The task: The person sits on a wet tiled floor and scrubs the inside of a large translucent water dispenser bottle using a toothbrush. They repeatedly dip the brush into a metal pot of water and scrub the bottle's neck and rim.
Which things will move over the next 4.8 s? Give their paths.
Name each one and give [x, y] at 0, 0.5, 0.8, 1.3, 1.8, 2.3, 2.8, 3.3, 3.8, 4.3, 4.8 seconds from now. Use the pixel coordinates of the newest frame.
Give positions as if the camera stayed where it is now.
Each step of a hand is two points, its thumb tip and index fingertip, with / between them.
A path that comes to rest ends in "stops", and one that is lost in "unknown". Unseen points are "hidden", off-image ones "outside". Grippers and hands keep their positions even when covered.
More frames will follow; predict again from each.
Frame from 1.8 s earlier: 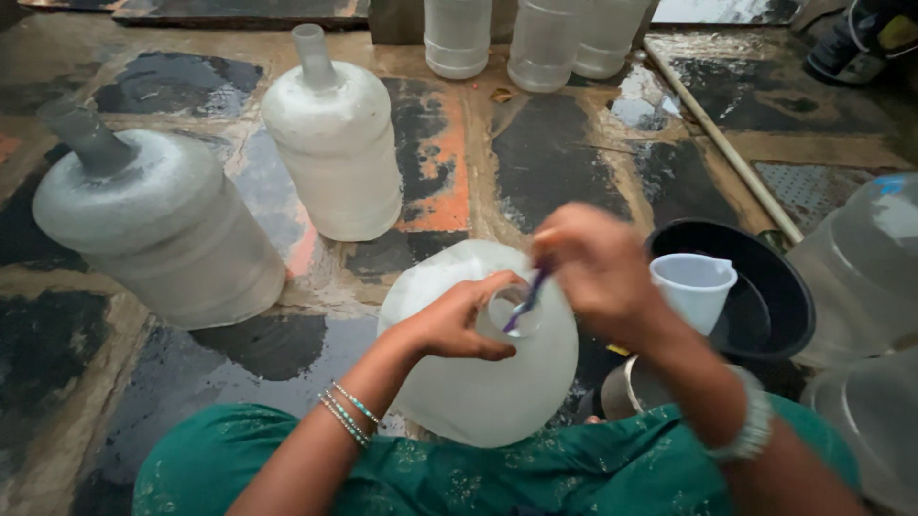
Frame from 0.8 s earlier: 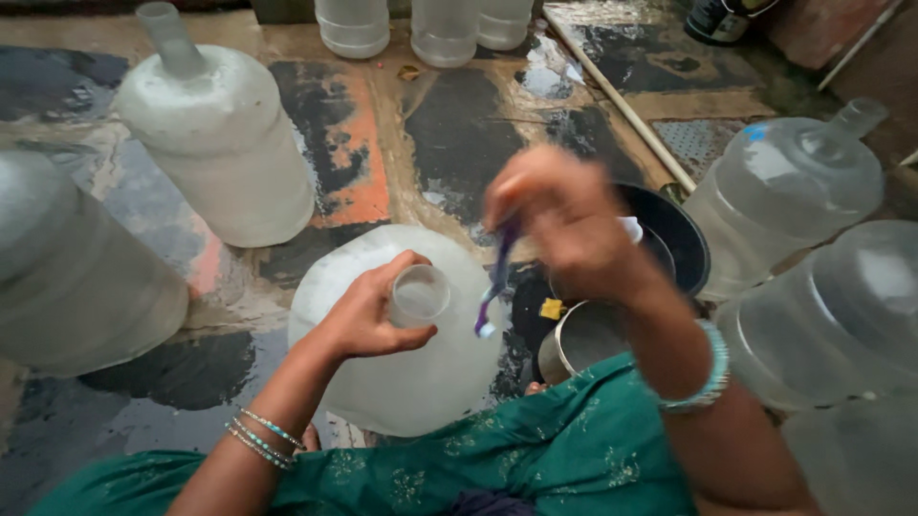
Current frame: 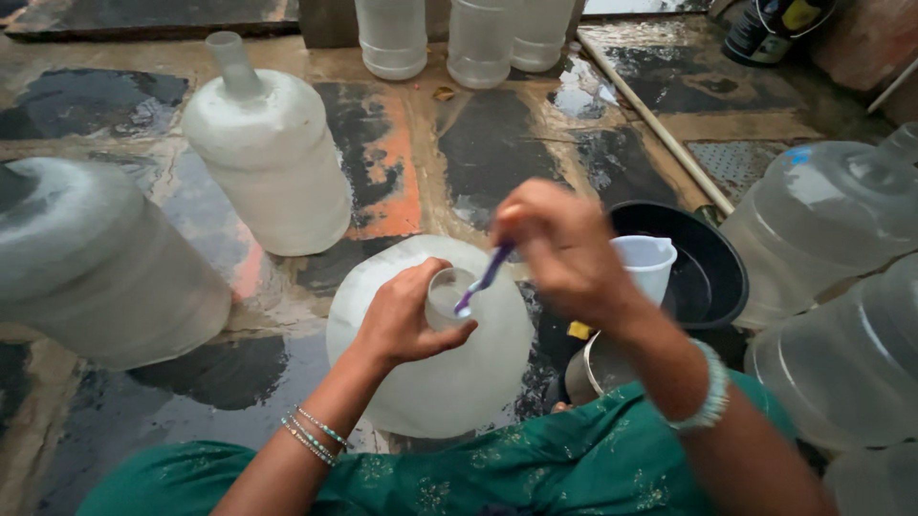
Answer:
purple and teal toothbrush: [495, 262] [489, 274] [474, 288] [493, 260] [503, 273] [502, 274] [498, 265] [463, 284] [482, 265] [496, 263] [510, 263]
left hand: [471, 326]/[451, 271] [476, 334]/[464, 278] [480, 334]/[472, 268] [476, 324]/[467, 272] [481, 332]/[475, 272] [482, 324]/[471, 271] [478, 316]/[446, 254] [457, 329]/[459, 252] [464, 327]/[464, 270] [467, 329]/[466, 274] [473, 330]/[473, 274]
right hand: [505, 218]/[503, 242] [500, 228]/[497, 248] [472, 245]/[474, 253] [521, 221]/[502, 229] [510, 225]/[508, 242] [508, 247]/[510, 252] [506, 258]/[507, 255] [461, 263]/[461, 263] [491, 225]/[487, 242] [513, 223]/[504, 241] [537, 219]/[527, 237]

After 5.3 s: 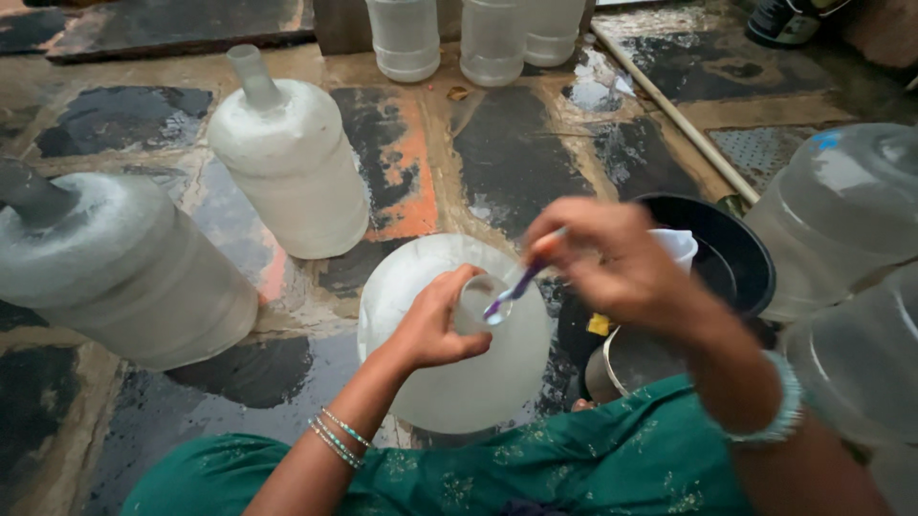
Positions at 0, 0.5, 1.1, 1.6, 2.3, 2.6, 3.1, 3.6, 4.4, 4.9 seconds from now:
purple and teal toothbrush: [525, 280] [529, 269] [505, 285] [499, 281] [478, 291] [533, 262] [542, 274] [533, 273] [484, 307] [482, 312]
large translucent water dispenser bottle: [455, 337] [453, 334] [449, 336] [429, 349] [438, 346] [431, 344] [432, 344] [437, 344] [442, 347] [445, 344]
right hand: [530, 243]/[524, 257] [545, 237]/[537, 248] [512, 254]/[511, 263] [510, 249]/[505, 259] [484, 253]/[481, 268] [563, 219]/[544, 239] [570, 235]/[554, 257] [547, 235]/[539, 258] [484, 276]/[486, 284] [478, 281]/[483, 285]

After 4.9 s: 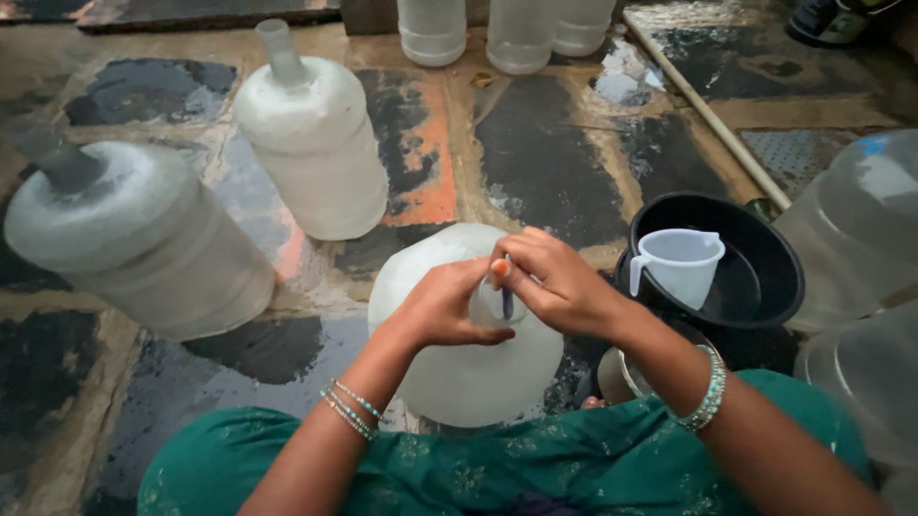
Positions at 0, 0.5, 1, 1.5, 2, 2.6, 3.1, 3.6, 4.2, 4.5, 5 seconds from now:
purple and teal toothbrush: [508, 298] [511, 294] [512, 295] [539, 281] [551, 282] [515, 303] [528, 293] [543, 285] [512, 300] [516, 298] [516, 292]
left hand: [508, 336]/[504, 278] [509, 339]/[509, 277] [506, 340]/[512, 275] [504, 339]/[509, 284] [504, 339]/[510, 286] [512, 341]/[518, 275] [486, 336]/[502, 273] stops
right hand: [507, 267]/[510, 272] [513, 261]/[516, 273] [528, 264]/[529, 277] [578, 249]/[564, 265] [587, 239]/[572, 254] [525, 278]/[528, 286] [554, 259]/[549, 283] [575, 246]/[566, 272] [521, 284]/[521, 283] [540, 287]/[544, 292] [538, 269]/[540, 282]

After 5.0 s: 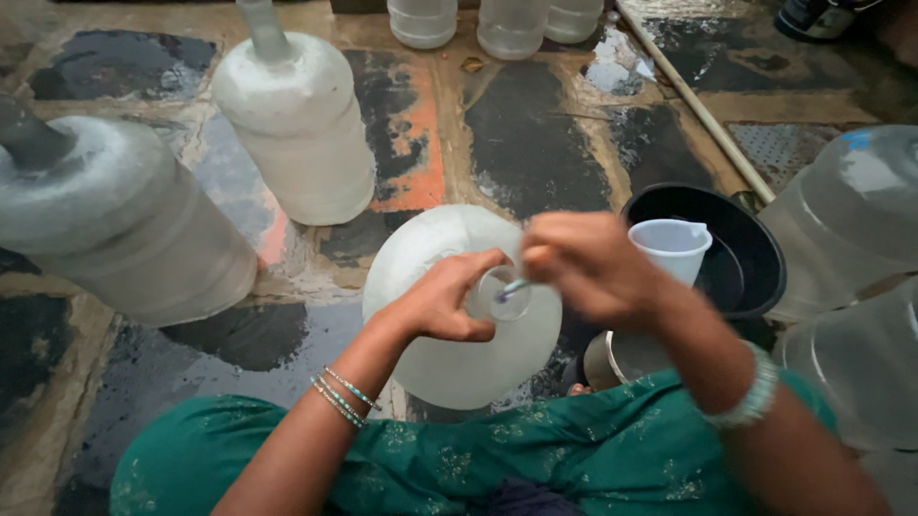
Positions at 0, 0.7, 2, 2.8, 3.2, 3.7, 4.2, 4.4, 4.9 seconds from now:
purple and teal toothbrush: [515, 285] [541, 282] [506, 298] [524, 290] [515, 297] [518, 304] [522, 298] [524, 296] [506, 297]
large translucent water dispenser bottle: [462, 310] [452, 318] [458, 319] [449, 327] [462, 323] stops
left hand: [487, 327]/[509, 275] [488, 335]/[500, 274] [512, 335]/[516, 269] [480, 344]/[500, 279] [499, 340]/[521, 279] [501, 338]/[520, 273] stops
right hand: [538, 263]/[539, 276] [576, 244]/[563, 267] [509, 274]/[518, 278] [560, 260]/[552, 277] [522, 264]/[527, 273] [514, 269]/[525, 277] [491, 284]/[505, 284] [540, 285]/[552, 289] [511, 288]/[530, 283]

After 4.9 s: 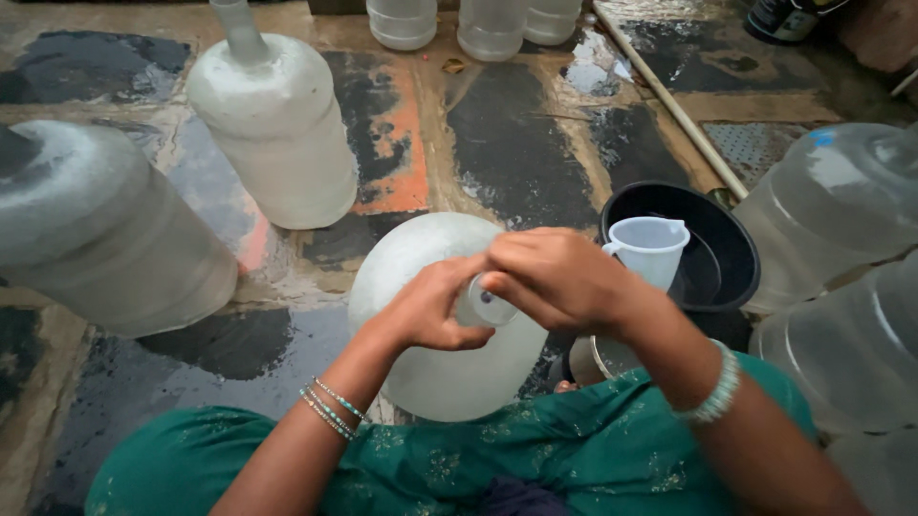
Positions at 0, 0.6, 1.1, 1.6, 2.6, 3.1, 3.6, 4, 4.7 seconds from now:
purple and teal toothbrush: [488, 295] [478, 278] [488, 300] [494, 299] [490, 293] [470, 290] [531, 257] [486, 263] [479, 273]
large translucent water dispenser bottle: [448, 320] [436, 315] [447, 321] [450, 318] [440, 328] [425, 321] [442, 327] [426, 324] [418, 324]
left hand: [489, 333]/[501, 274] [476, 320]/[471, 264] [478, 330]/[493, 266] [482, 327]/[500, 273] [474, 336]/[487, 280] [460, 329]/[481, 272] [482, 335]/[493, 279] [475, 320]/[490, 255] [461, 323]/[477, 269]
right hand: [493, 286]/[512, 280] [493, 267]/[503, 262] [482, 291]/[487, 279] [474, 282]/[490, 276] [481, 293]/[485, 284] [467, 291]/[469, 281] [545, 219]/[531, 235] [486, 243]/[490, 249] [506, 236]/[497, 242]

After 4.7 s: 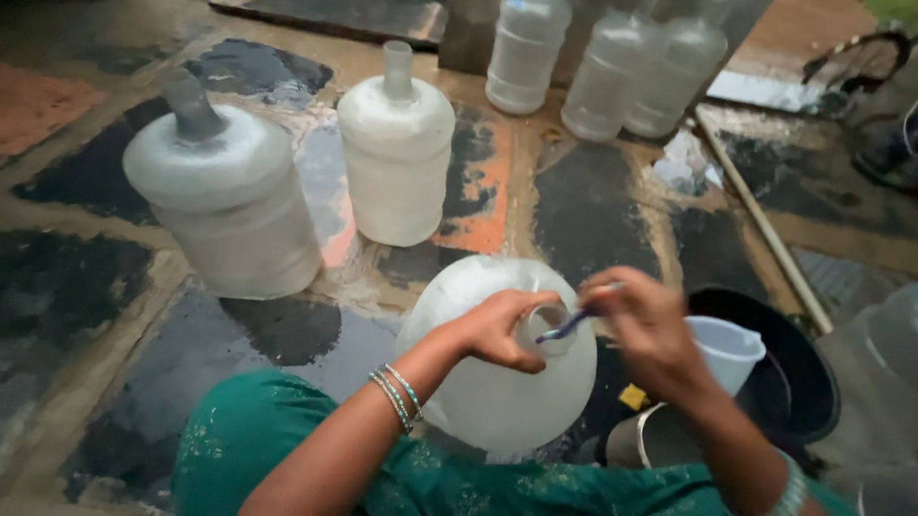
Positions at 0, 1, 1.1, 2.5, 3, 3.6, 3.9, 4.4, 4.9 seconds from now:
purple and teal toothbrush: [571, 322] [612, 324] [600, 322] [637, 323] [632, 310] [601, 319] [614, 311] [594, 308] [597, 320]
large translucent water dispenser bottle: [496, 355] [520, 355] stops
left hand: [537, 364]/[560, 320] [573, 370]/[574, 307] [572, 370]/[573, 309] [559, 359]/[562, 313] [564, 375]/[564, 317] [563, 371]/[569, 310] [564, 368]/[565, 309] [560, 357]/[557, 299] [557, 374]/[581, 315]
right hand: [605, 297]/[592, 300] [634, 298]/[624, 300] [618, 299]/[611, 299] [669, 308]/[652, 313] [654, 285]/[636, 294] [624, 295]/[610, 306] [647, 283]/[629, 300] [617, 277]/[604, 290] [624, 285]/[610, 299]

